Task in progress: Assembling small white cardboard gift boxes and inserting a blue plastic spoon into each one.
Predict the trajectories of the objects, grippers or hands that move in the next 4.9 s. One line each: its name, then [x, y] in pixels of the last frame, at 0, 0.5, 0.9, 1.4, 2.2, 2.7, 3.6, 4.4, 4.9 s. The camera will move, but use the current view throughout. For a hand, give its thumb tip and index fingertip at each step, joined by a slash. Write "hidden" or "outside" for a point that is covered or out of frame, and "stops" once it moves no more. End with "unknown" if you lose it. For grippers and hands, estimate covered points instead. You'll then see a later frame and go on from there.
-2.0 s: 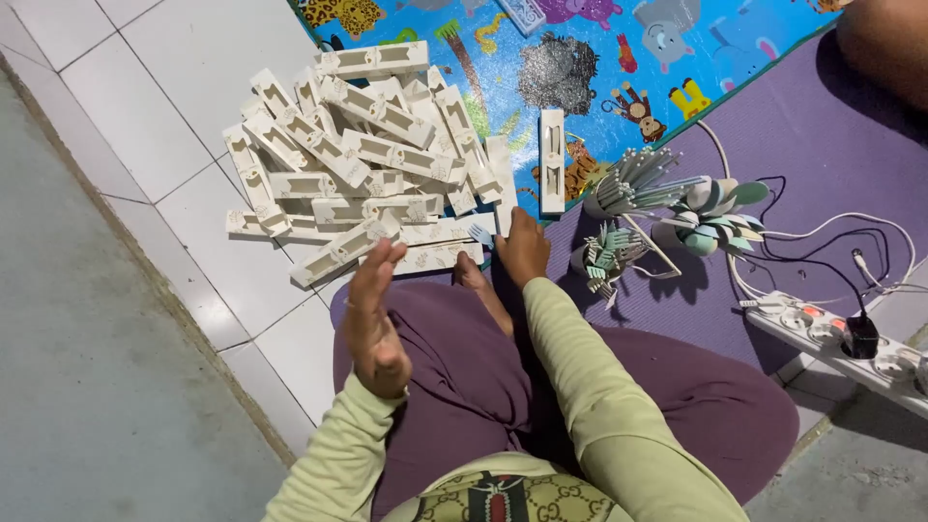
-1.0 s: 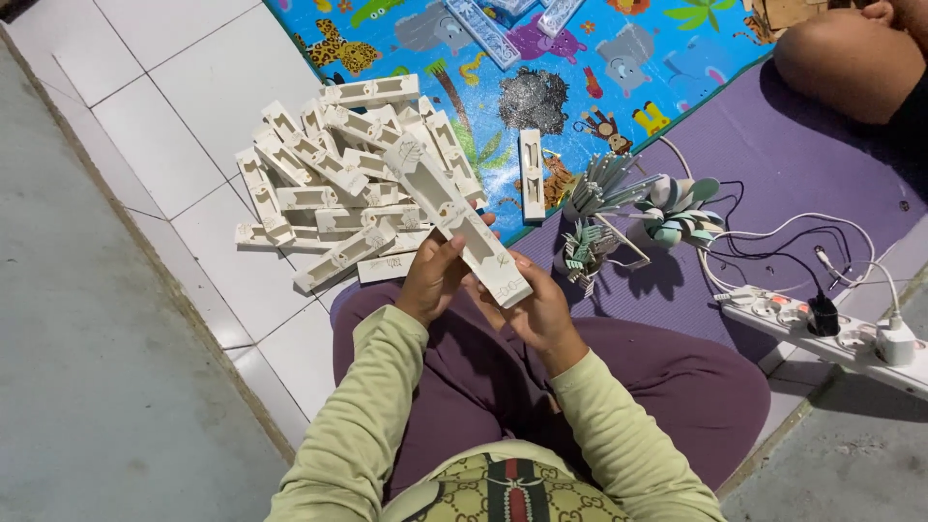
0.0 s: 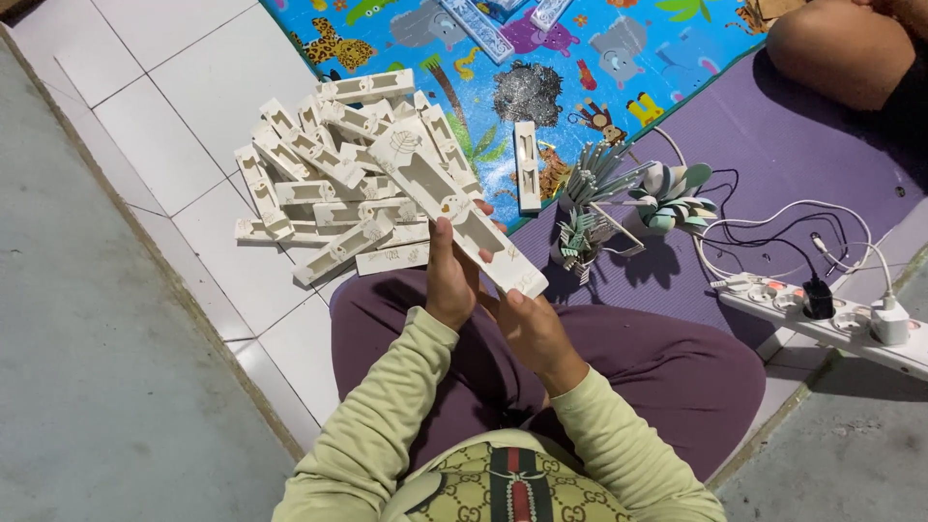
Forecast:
white cardboard window box: [457, 212] [453, 219] [454, 221] [461, 228] [473, 228] [473, 227] [475, 223] [480, 233] [481, 238]
left hand: [442, 222]/[468, 205] [435, 230]/[456, 202] [439, 236]/[450, 195] [451, 243]/[460, 204] [482, 262]/[474, 204] [488, 256]/[470, 207] [497, 262]/[433, 199] [514, 273]/[476, 219] [511, 271]/[481, 222]
right hand: [510, 287]/[489, 249] [492, 290]/[487, 251] [494, 295]/[489, 255] [493, 311]/[480, 261] [528, 286]/[486, 252] [525, 293]/[492, 265] [498, 285]/[506, 251] [509, 285]/[518, 267] [511, 282]/[518, 267]

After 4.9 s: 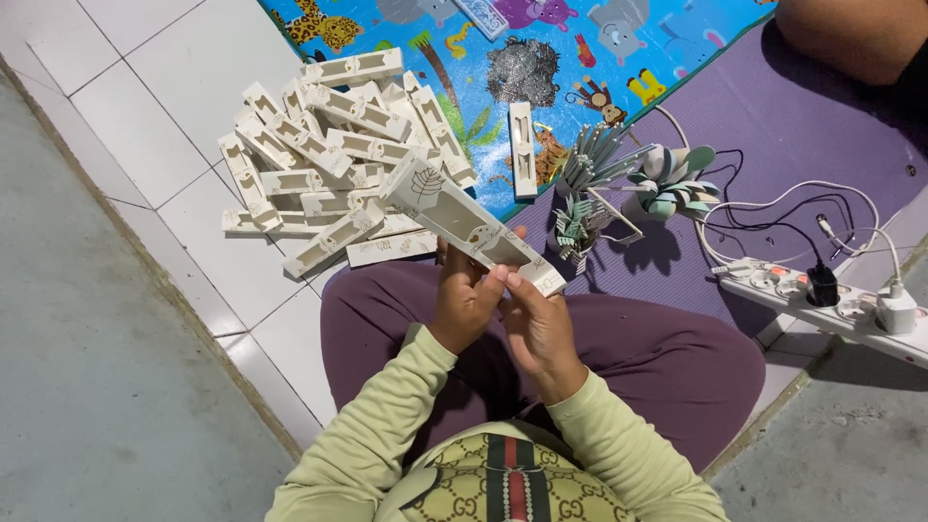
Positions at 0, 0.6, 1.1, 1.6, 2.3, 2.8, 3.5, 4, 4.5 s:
white cardboard window box: [471, 229] [460, 223] [460, 224] [466, 219] [461, 221] [465, 220] [421, 207] [393, 201] [408, 195]
blue plastic fork: hidden hidden hidden hidden hidden hidden [491, 239] [478, 231] [480, 216]
left hand: [503, 263]/[472, 212] [501, 271]/[478, 216] [504, 275]/[490, 220] [493, 262]/[474, 219] [496, 268]/[482, 220] [498, 263]/[486, 222] [392, 202]/[455, 199] [369, 189]/[408, 181] [391, 188]/[428, 182]
right hand: [502, 275]/[511, 259] [489, 281]/[502, 255] [500, 279]/[504, 259] [513, 277]/[511, 245] [506, 277]/[501, 256] [508, 283]/[508, 257] [476, 279]/[457, 274] [492, 262]/[490, 250] [491, 236]/[494, 238]

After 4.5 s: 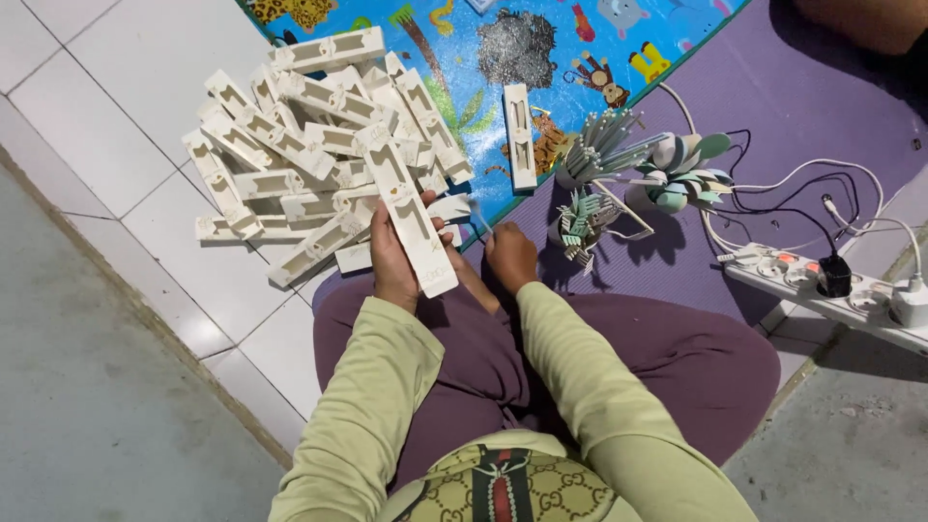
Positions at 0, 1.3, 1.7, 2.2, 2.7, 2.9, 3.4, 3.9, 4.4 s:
white cardboard window box: [405, 207] [468, 180] [486, 144] [467, 128] [468, 133] [470, 136] [461, 139] [448, 148] [443, 150]
blue plastic fork: [478, 216] [762, 171] [614, 193] [578, 186] [585, 187] [578, 189] [569, 195] [535, 213] [546, 202]
left hand: [385, 201]/[426, 192] [456, 192]/[467, 161] [476, 154]/[480, 127] [458, 142]/[454, 112] [462, 149]/[457, 119] [467, 156]/[464, 125] [466, 154]/[461, 115] [447, 149]/[463, 121] [441, 154]/[448, 123]
right hand: [492, 238]/[495, 238] [751, 202]/[755, 193] [647, 223]/[647, 201] [603, 199]/[597, 183] [624, 206]/[619, 193] [614, 208]/[610, 197] [606, 214]/[596, 204] [570, 233]/[560, 227] [577, 223]/[565, 214]

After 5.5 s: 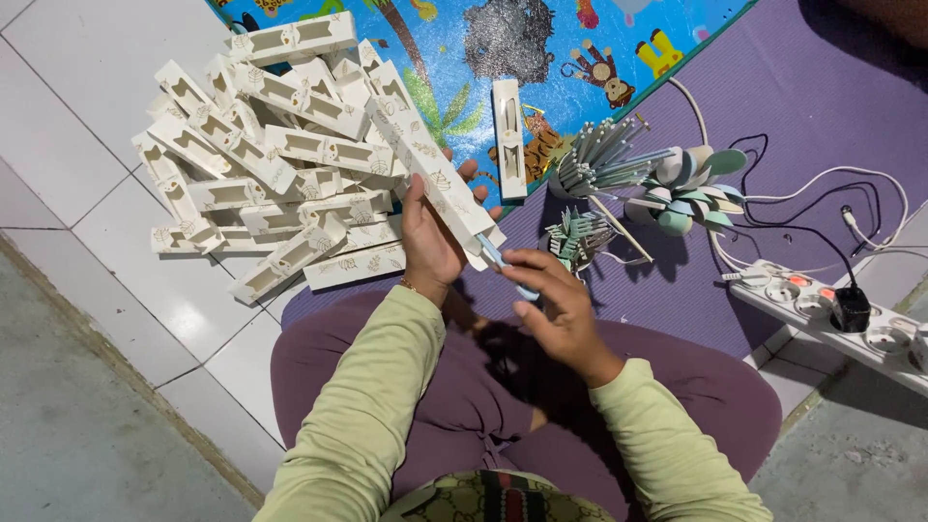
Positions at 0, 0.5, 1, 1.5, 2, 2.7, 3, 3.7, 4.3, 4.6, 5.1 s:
white cardboard window box: [432, 177] [449, 183] [461, 183] [482, 191] [498, 201] [495, 199] [492, 199] [493, 199] [510, 208] [513, 212] [515, 215]
blue plastic fork: [505, 267] [530, 256] [481, 196] [480, 193] [491, 192] [489, 193] [485, 194] [487, 192] [505, 201] [508, 204] [512, 211]
left hand: [415, 179]/[450, 153] [443, 185]/[464, 178] [426, 181]/[459, 158] [453, 191]/[494, 175] [470, 200]/[505, 188] [467, 196]/[507, 184] [463, 197]/[503, 188] [463, 193]/[505, 191] [485, 205]/[515, 199] [491, 210]/[517, 200] [498, 215]/[515, 190]
right hand: [515, 301]/[504, 269] [537, 265]/[530, 236] [525, 252]/[524, 268] [520, 255]/[529, 258] [520, 259]/[531, 258] [538, 253]/[546, 241] [548, 252]/[541, 245] [541, 256]/[538, 245] [527, 255]/[544, 239] [528, 255]/[544, 248] [535, 254]/[546, 247]

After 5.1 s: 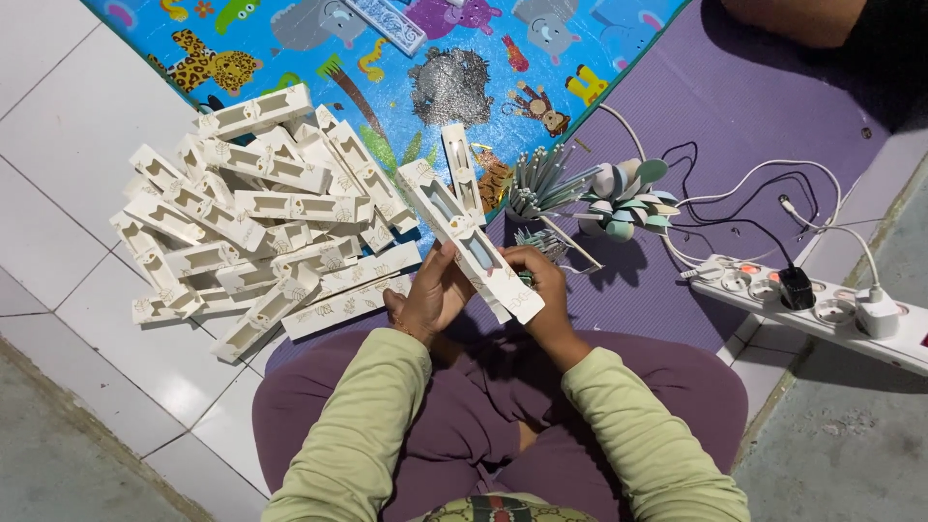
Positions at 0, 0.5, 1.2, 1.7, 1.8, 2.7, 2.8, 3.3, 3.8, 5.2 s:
white cardboard window box: [468, 241] [467, 239] [456, 233] [456, 233] [460, 236] [470, 245] [467, 244] [417, 212] [405, 208] [391, 207]
blue plastic fork: [467, 238] [466, 236] [449, 222] [452, 226] [456, 230] [467, 238] [464, 236] [414, 206] [398, 199] [389, 205]
blue plastic spoon: hidden hidden hidden hidden hidden [642, 174] [650, 176] [555, 296] [520, 323] [497, 255]
left hand: [454, 243]/[468, 219] [455, 244]/[465, 215] [441, 239]/[457, 215] [439, 239]/[460, 213] [441, 243]/[465, 219] [448, 253]/[474, 221] [447, 251]/[474, 223] [393, 214]/[429, 196] [379, 215]/[415, 189] [361, 213]/[395, 187]
right hand: [488, 273]/[498, 265] [487, 278]/[493, 267] [487, 288]/[480, 262] [649, 197]/[656, 178] [643, 195]/[651, 175] [648, 178]/[647, 166] [672, 174]/[671, 159] [556, 240]/[534, 240] [531, 338]/[521, 332] [520, 268]/[514, 249]

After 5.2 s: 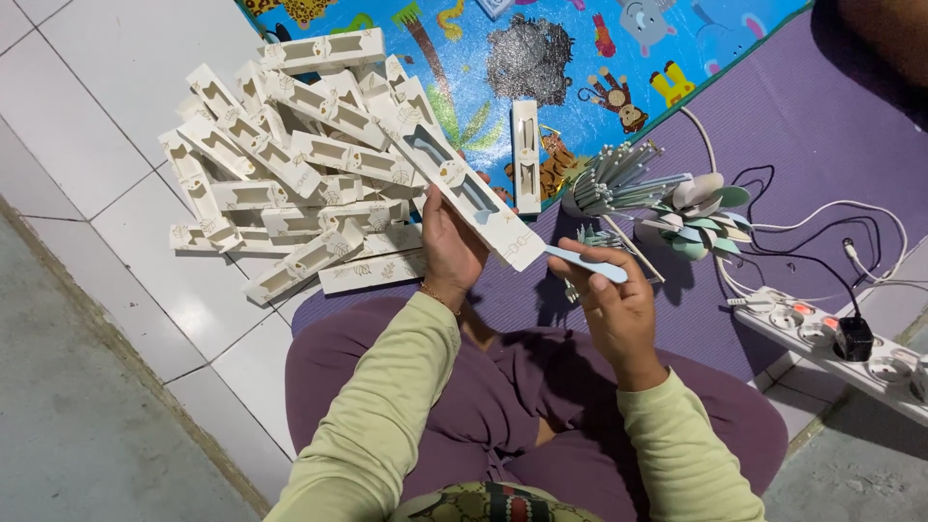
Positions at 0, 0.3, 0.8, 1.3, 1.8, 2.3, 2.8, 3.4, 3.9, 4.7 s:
white cardboard window box: [463, 186] [465, 189] [448, 207] [448, 201] [450, 204] [456, 206] [456, 212] [468, 218] [481, 222] [458, 205]
blue plastic fork: [461, 183] [467, 186] [445, 201] [444, 194] [440, 192] [437, 183] [440, 187] [459, 201] [473, 205] [454, 199]
blue plastic spoon: [571, 258] [579, 262] [548, 298] [539, 296] [529, 295] [509, 261] [479, 241] [480, 240] [487, 231] [469, 214]
left hand: [431, 186]/[470, 164] [435, 186]/[482, 169] [411, 194]/[446, 156] [404, 195]/[444, 153] [408, 199]/[443, 160] [415, 198]/[452, 164] [416, 197]/[460, 171] [435, 196]/[483, 176] [444, 199]/[494, 181] [411, 205]/[456, 158]
right hand: [595, 277]/[589, 255] [607, 274]/[595, 261] [579, 318]/[571, 308] [564, 318]/[556, 309] [535, 314]/[535, 297] [546, 309]/[551, 265] [527, 313]/[527, 297] [529, 314]/[527, 285] [527, 300]/[538, 270] [521, 290]/[522, 286]

